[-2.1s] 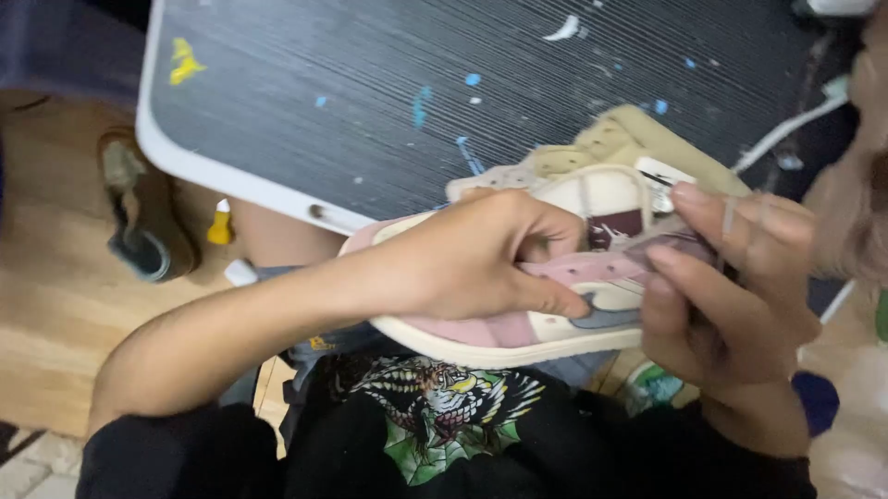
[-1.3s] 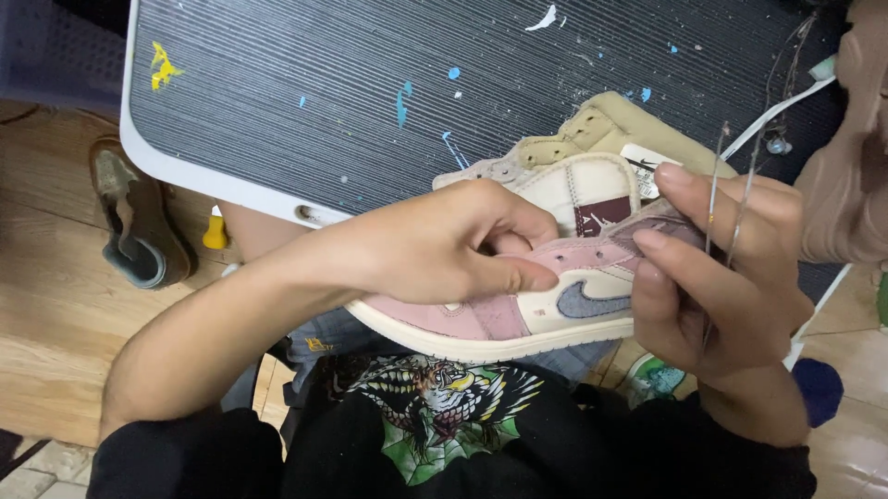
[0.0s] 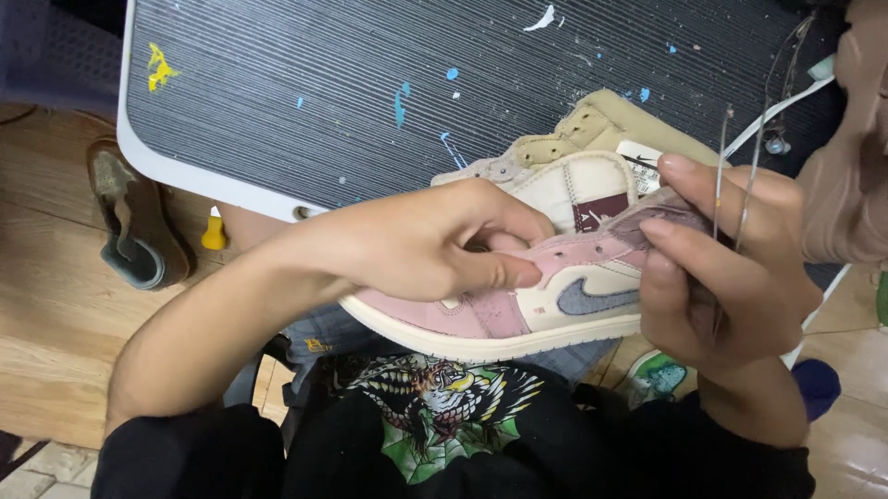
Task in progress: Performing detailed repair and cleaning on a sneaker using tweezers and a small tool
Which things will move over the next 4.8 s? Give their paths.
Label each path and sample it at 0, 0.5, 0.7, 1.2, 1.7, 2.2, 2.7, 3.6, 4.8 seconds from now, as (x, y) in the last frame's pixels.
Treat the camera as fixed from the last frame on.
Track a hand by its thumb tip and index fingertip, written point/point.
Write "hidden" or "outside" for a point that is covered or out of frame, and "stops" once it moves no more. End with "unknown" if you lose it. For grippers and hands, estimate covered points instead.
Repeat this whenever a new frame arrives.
metal tweezers: (728, 222) (729, 226) (731, 227) (730, 228) (729, 223) (730, 214) (731, 222) (616, 310) (613, 297)
left hand: (536, 284)/(515, 301) (551, 275)/(501, 296) (545, 286)/(538, 316) (547, 294)/(582, 299) (571, 329)/(504, 266) (547, 293)/(533, 306) (571, 318)/(509, 278) (561, 251)/(495, 288) (557, 233)/(495, 271)
right hand: (665, 253)/(655, 224) (665, 251)/(655, 226) (664, 255)/(658, 231) (667, 254)/(655, 231) (667, 251)/(656, 228) (674, 239)/(661, 218) (674, 247)/(659, 226) (580, 310)/(549, 320) (596, 309)/(569, 307)

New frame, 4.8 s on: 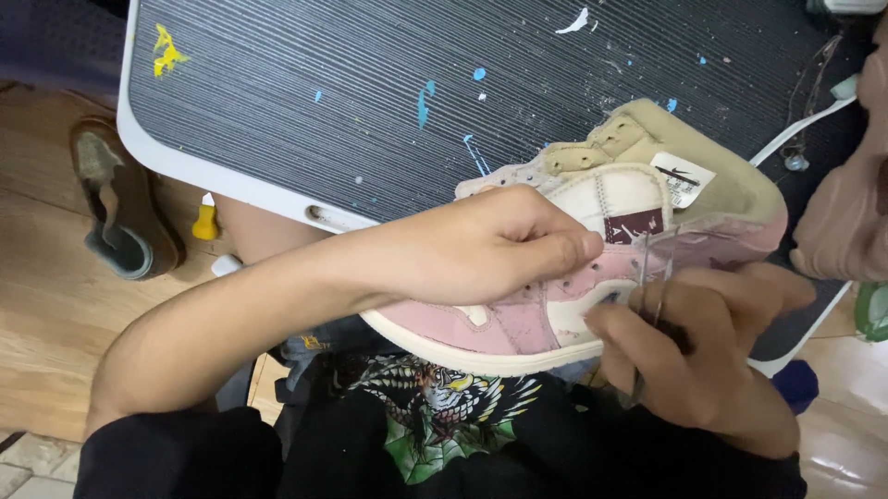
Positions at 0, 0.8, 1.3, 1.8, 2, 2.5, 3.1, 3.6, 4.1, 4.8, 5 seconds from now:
pink and cream high-top sneaker: (588, 252) (588, 253) (588, 252) (587, 247) (588, 245) (595, 247) (595, 251) (609, 236) (650, 272) (667, 288) (657, 288)
metal tweezers: (648, 312) (617, 287) (624, 287) (643, 287) (672, 287) (633, 288) (626, 290) (696, 282) (710, 303) (679, 325) (673, 328)
left hand: (598, 247)/(532, 283) (587, 248)/(535, 285) (599, 242)/(549, 293) (605, 227)/(542, 273) (607, 223)/(543, 270) (594, 239)/(545, 278) (602, 241)/(558, 292) (602, 256)/(542, 302) (615, 265)/(602, 321) (629, 309)/(574, 350) (623, 328)/(657, 327)
right hand: (630, 324)/(599, 320) (578, 303)/(586, 297) (602, 307)/(592, 303) (599, 302)/(590, 295) (599, 289)/(615, 286) (594, 293)/(594, 290) (618, 309)/(593, 304) (682, 304)/(642, 304) (663, 300)/(645, 303) (672, 319)/(649, 329) (664, 324)/(646, 337)

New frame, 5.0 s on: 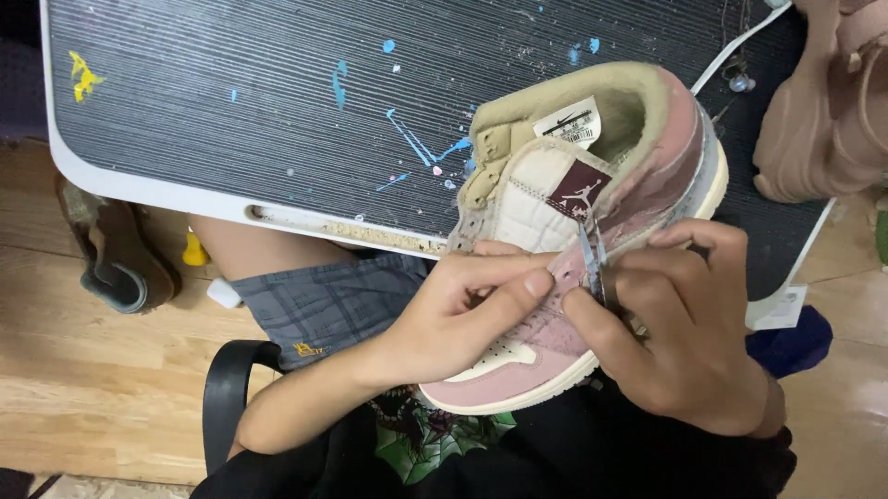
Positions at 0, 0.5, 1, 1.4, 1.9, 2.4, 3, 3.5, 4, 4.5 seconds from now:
metal tweezers: (599, 277) (648, 283) (649, 272) stops
left hand: (543, 284)/(587, 279) (540, 283)/(558, 273) (540, 297)/(543, 293) (524, 296)/(555, 279) (509, 300)/(487, 261) (536, 251)/(510, 293) (504, 262)/(498, 292) (534, 267)/(507, 283) (501, 253)/(489, 300) (507, 276)/(492, 288)
right hand: (589, 274)/(576, 291) (614, 296)/(604, 299) (613, 291)/(601, 287) (614, 300)/(600, 288) (620, 288)/(603, 295) (613, 295)/(600, 290) (615, 291)/(598, 292) (611, 294)/(597, 289) (609, 300)/(597, 292) (612, 306)/(598, 291)

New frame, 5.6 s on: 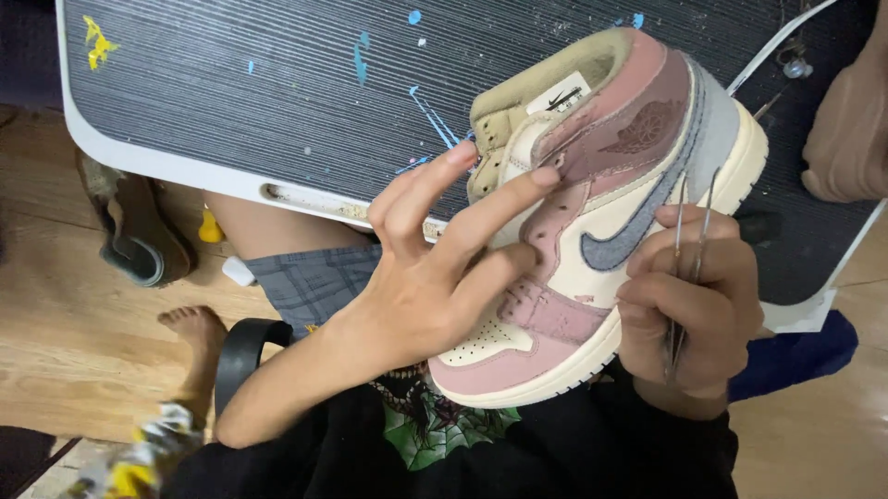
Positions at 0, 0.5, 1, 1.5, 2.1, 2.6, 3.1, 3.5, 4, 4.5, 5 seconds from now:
left hand: (540, 237)/(503, 262) (556, 251)/(528, 272) (557, 242)/(518, 266) (508, 234)/(512, 265) (503, 264)/(493, 275) (514, 257)/(510, 213) (586, 226)/(556, 246) (558, 179)/(561, 217) (495, 223)/(491, 232) (594, 195)/(569, 232) (517, 241)/(511, 256)
right hand: (647, 292)/(626, 283) (642, 298)/(629, 284) (639, 296)/(628, 283) (646, 293)/(627, 285) (647, 283)/(627, 289) (642, 305)/(629, 287) (647, 292)/(629, 291) (647, 301)/(632, 295) (649, 294)/(631, 293) (654, 315)/(633, 297) (659, 309)/(629, 300)

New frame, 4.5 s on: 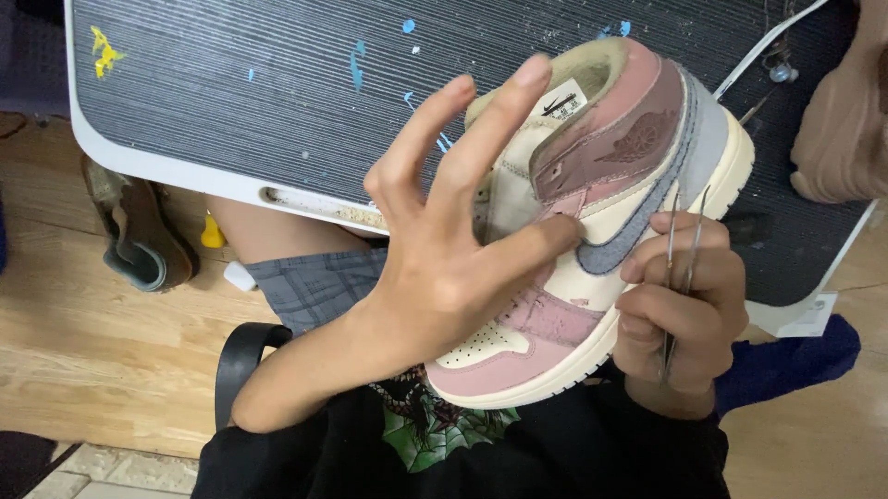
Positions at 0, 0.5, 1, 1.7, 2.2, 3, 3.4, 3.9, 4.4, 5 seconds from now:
pink and cream high-top sneaker: (584, 225) (584, 223) (579, 223) (582, 224) (584, 224) (580, 225) (579, 226) (577, 241) (580, 234) (437, 225)
metal tweezers: (680, 283) (679, 284) (676, 286) (679, 290) (687, 291) (684, 288) (687, 288) (697, 309) (755, 338) (648, 167)
left hand: (586, 197)/(561, 233) (511, 243)/(505, 257) (542, 256)/(545, 231) (563, 258)/(548, 255) (597, 321)/(572, 238) (521, 294)/(572, 236) (516, 279)/(564, 230) (520, 328)/(570, 237) (549, 287)/(591, 221) (438, 320)/(444, 197)
right hand: (646, 314)/(627, 297) (651, 308)/(622, 301) (639, 337)/(621, 305) (637, 335)/(622, 309) (629, 329)/(624, 311) (656, 305)/(618, 307) (629, 325)/(623, 309) (600, 299)/(643, 323) (680, 324)/(686, 359) (684, 158)/(647, 145)

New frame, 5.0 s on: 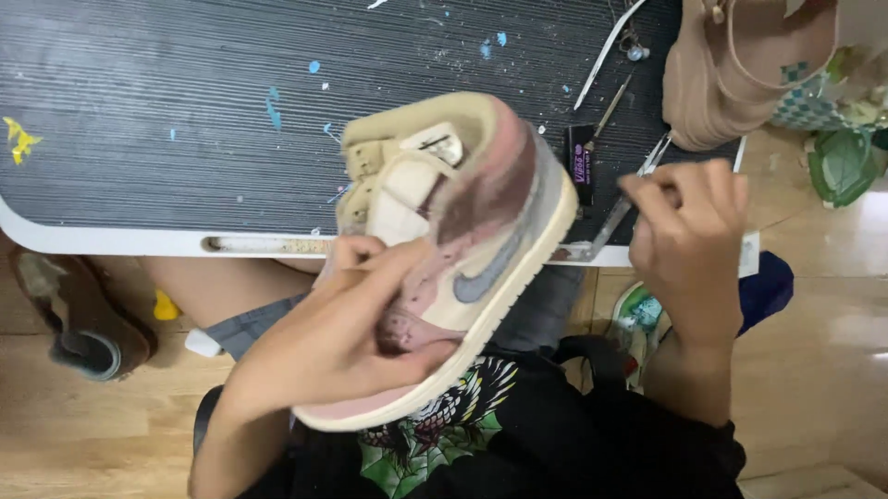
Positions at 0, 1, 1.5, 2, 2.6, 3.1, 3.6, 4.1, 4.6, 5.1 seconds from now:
pink and cream high-top sneaker: (441, 263) (500, 265) (523, 260) (533, 230) (544, 210) stops
metal tweezers: (629, 198) (702, 220) hidden hidden hidden hidden hidden hidden hidden hidden
small pointed craft knife: (608, 112) hidden hidden (627, 343) (614, 311) (605, 318) (607, 313) (609, 321) (606, 322) (611, 312)
left hand: (445, 357)/(448, 236) (480, 366)/(545, 221) (536, 328)/(575, 163) (671, 171)/(595, 212) (649, 118)/(616, 195) (651, 150)/(557, 200) (650, 157)/(557, 210) (649, 154)/(559, 210) (646, 150)/(557, 207) (641, 153)/(558, 207)
right hand: (661, 192)/(628, 179) (744, 215)/(766, 182) (592, 363)/(573, 319) (585, 356)/(585, 321) (592, 314)/(623, 312) (604, 294)/(599, 303) (608, 298)/(599, 302) (611, 319)/(605, 317) (601, 294)/(595, 316) (601, 292)/(598, 302)

